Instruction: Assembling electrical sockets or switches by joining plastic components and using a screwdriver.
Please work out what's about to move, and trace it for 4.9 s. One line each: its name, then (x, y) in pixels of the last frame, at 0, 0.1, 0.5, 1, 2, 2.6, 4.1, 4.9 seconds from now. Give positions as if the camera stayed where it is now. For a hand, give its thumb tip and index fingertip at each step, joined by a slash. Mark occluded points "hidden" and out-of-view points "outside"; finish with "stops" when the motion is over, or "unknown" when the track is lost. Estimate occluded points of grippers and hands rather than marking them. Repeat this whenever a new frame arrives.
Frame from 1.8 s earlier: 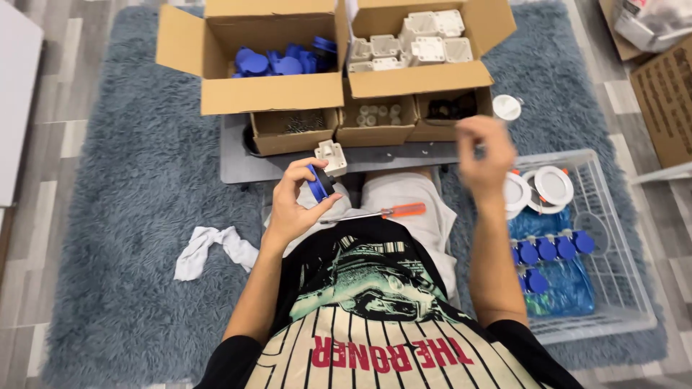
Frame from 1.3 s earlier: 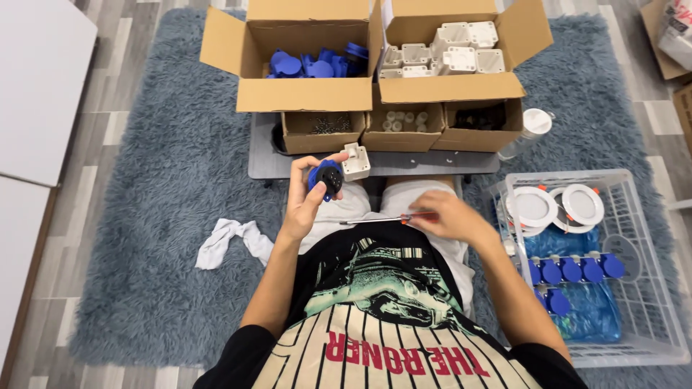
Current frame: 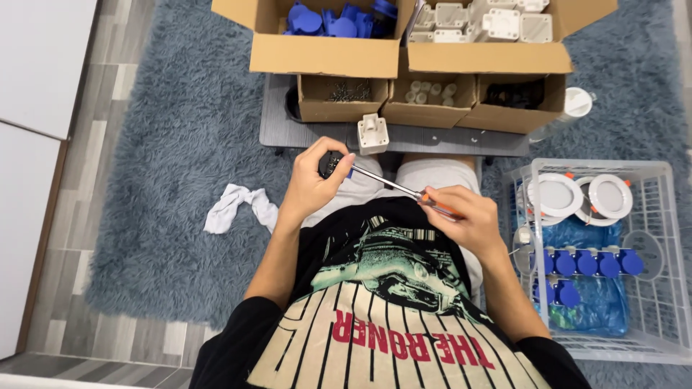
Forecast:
blue round socket cover with black insert: (333, 165) (334, 164) (331, 171) (323, 175) (314, 171) stops
orange-handled screwdriver: (417, 196) (414, 195) (399, 208) (390, 216) (382, 217) stops
left hand: (353, 160)/(350, 157) (352, 159)/(349, 160) (348, 161)/(345, 168) (342, 163)/(338, 175) (334, 161)/(329, 169) (330, 157)/(328, 170) (325, 150)/(321, 161) (330, 153)/(328, 168)
right hand: (423, 207)/(425, 194) (425, 204)/(424, 192) (409, 220)/(401, 211) (403, 221)/(392, 222) (388, 229)/(383, 216) (387, 227)/(376, 220) (387, 229)/(381, 222) (387, 228)/(385, 213)

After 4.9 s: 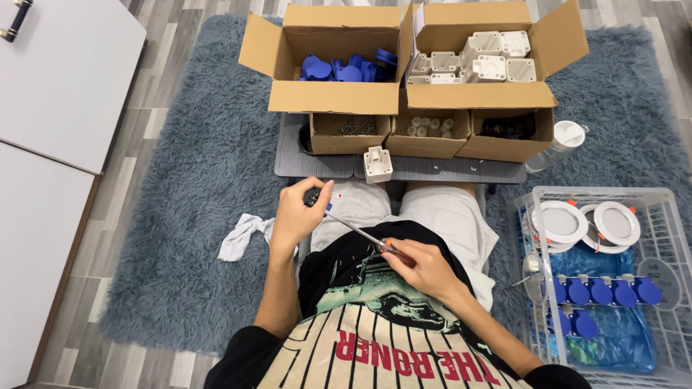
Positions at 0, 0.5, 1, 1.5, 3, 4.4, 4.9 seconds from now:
blue round socket cover with black insert: (315, 199) (316, 200) (314, 199) (315, 203) (365, 203) (392, 227) (387, 224)
orange-handled screwdriver: (379, 243) (380, 243) (377, 244) (376, 248) (410, 221) (435, 221) (435, 221)
left hand: (331, 186)/(329, 200) (330, 183)/(329, 199) (328, 182)/(328, 199) (328, 185)/(327, 201) (367, 195)/(377, 189) (384, 201)/(400, 230) (377, 195)/(394, 223)
right hand: (387, 256)/(384, 242) (389, 254)/(384, 243) (386, 255)/(378, 245) (395, 252)/(378, 254) (425, 221)/(435, 231) (423, 216)/(405, 214) (401, 233)/(393, 213)

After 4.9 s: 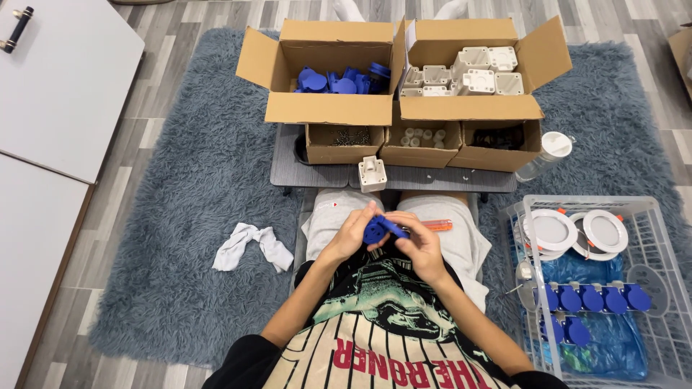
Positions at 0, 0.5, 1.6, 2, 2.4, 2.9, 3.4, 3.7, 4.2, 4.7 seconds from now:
blue round socket cover with black insert: (381, 229) (384, 232) (386, 224) (382, 221) (386, 222) (381, 219) (384, 217) (385, 216) (379, 216) (374, 217)
left hand: (371, 201)/(388, 229) (377, 205)/(395, 231) (391, 240)/(396, 206) (379, 224)/(387, 206) (387, 237)/(391, 210) (383, 233)/(389, 205) (378, 232)/(388, 226) (385, 230)/(386, 200) (380, 227)/(381, 202) (379, 230)/(378, 206)
right hand: (395, 238)/(387, 219) (383, 250)/(388, 220) (388, 235)/(397, 208) (384, 235)/(386, 223) (392, 228)/(395, 204) (386, 232)/(390, 214) (390, 228)/(392, 205) (386, 231)/(391, 210) (389, 232)/(399, 200) (389, 232)/(391, 208)

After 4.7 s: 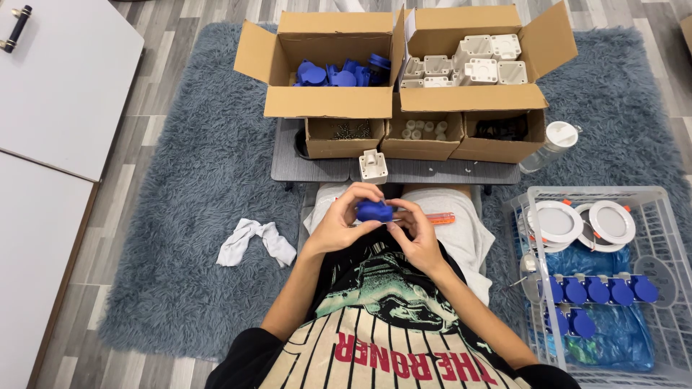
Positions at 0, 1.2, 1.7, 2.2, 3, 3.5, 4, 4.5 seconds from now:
white square socket housing: (373, 166) (373, 166) (373, 166) (363, 153) (390, 171) stops
left hand: (380, 224)/(378, 200) (325, 146)/(328, 137) (366, 192)/(345, 158) (388, 172)/(363, 143) (395, 200)/(398, 166) (397, 199)/(391, 157) stops
right hand: (390, 226)/(392, 201) (409, 224)/(409, 210) (412, 188)/(416, 174) (416, 173)/(414, 172) (421, 173)/(405, 163) (407, 190)/(406, 161) (408, 189)/(410, 155) (405, 195)/(407, 159)

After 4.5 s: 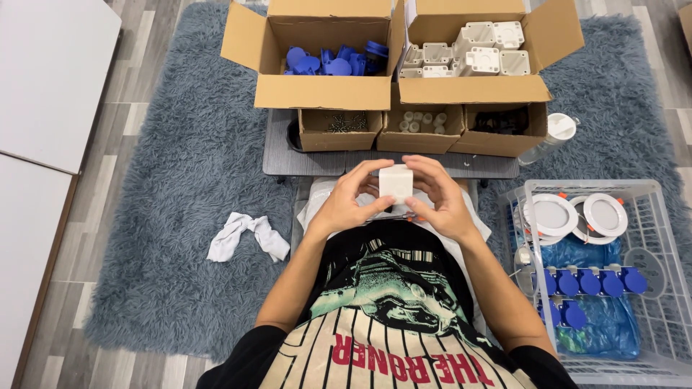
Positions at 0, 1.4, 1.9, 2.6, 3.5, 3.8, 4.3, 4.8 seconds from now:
white square socket housing: (396, 184) (404, 187) (402, 185) (400, 185) (428, 26) (429, 38) (439, 43) (439, 43)
left hand: (393, 202)/(391, 163) (397, 215)/(393, 163) (396, 206)/(398, 167) (393, 211)/(390, 161) (393, 192)/(395, 173) (395, 199)/(399, 179) (396, 196)/(398, 182) (402, 200)/(403, 186)
right hand: (405, 200)/(408, 162) (406, 196)/(408, 161) (414, 188)/(408, 161) (402, 199)/(408, 157) (421, 28)/(443, 4) (412, 25)/(450, 9) (595, 149)/(623, 138) (555, 297)/(577, 323)

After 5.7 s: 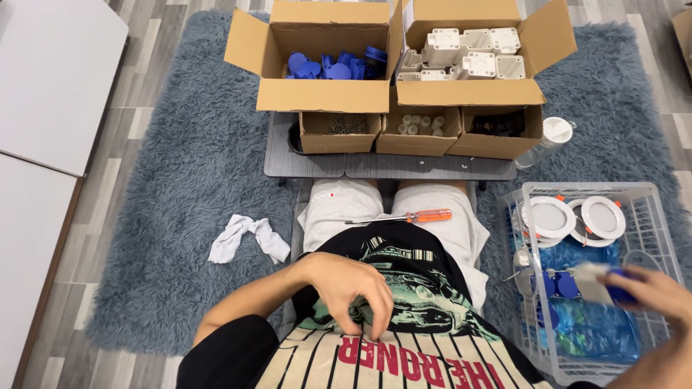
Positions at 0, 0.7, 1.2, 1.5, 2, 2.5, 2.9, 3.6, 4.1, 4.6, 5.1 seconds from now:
assembled white socket with blue cap: (605, 284) (398, 181) (381, 175) (383, 172) stops
left hand: (353, 334)/(371, 338) (375, 231)/(373, 224) (377, 171)/(384, 160) (379, 167)/(381, 160) (389, 162)/(373, 163) (379, 170)/(383, 159) (389, 168)/(378, 163) (387, 170)/(378, 165) (384, 165)/(389, 160) (378, 167)/(391, 167) (389, 156)/(386, 152)
right hand: (605, 278)/(608, 278) (394, 203)/(397, 165) (378, 187)/(384, 158) stops

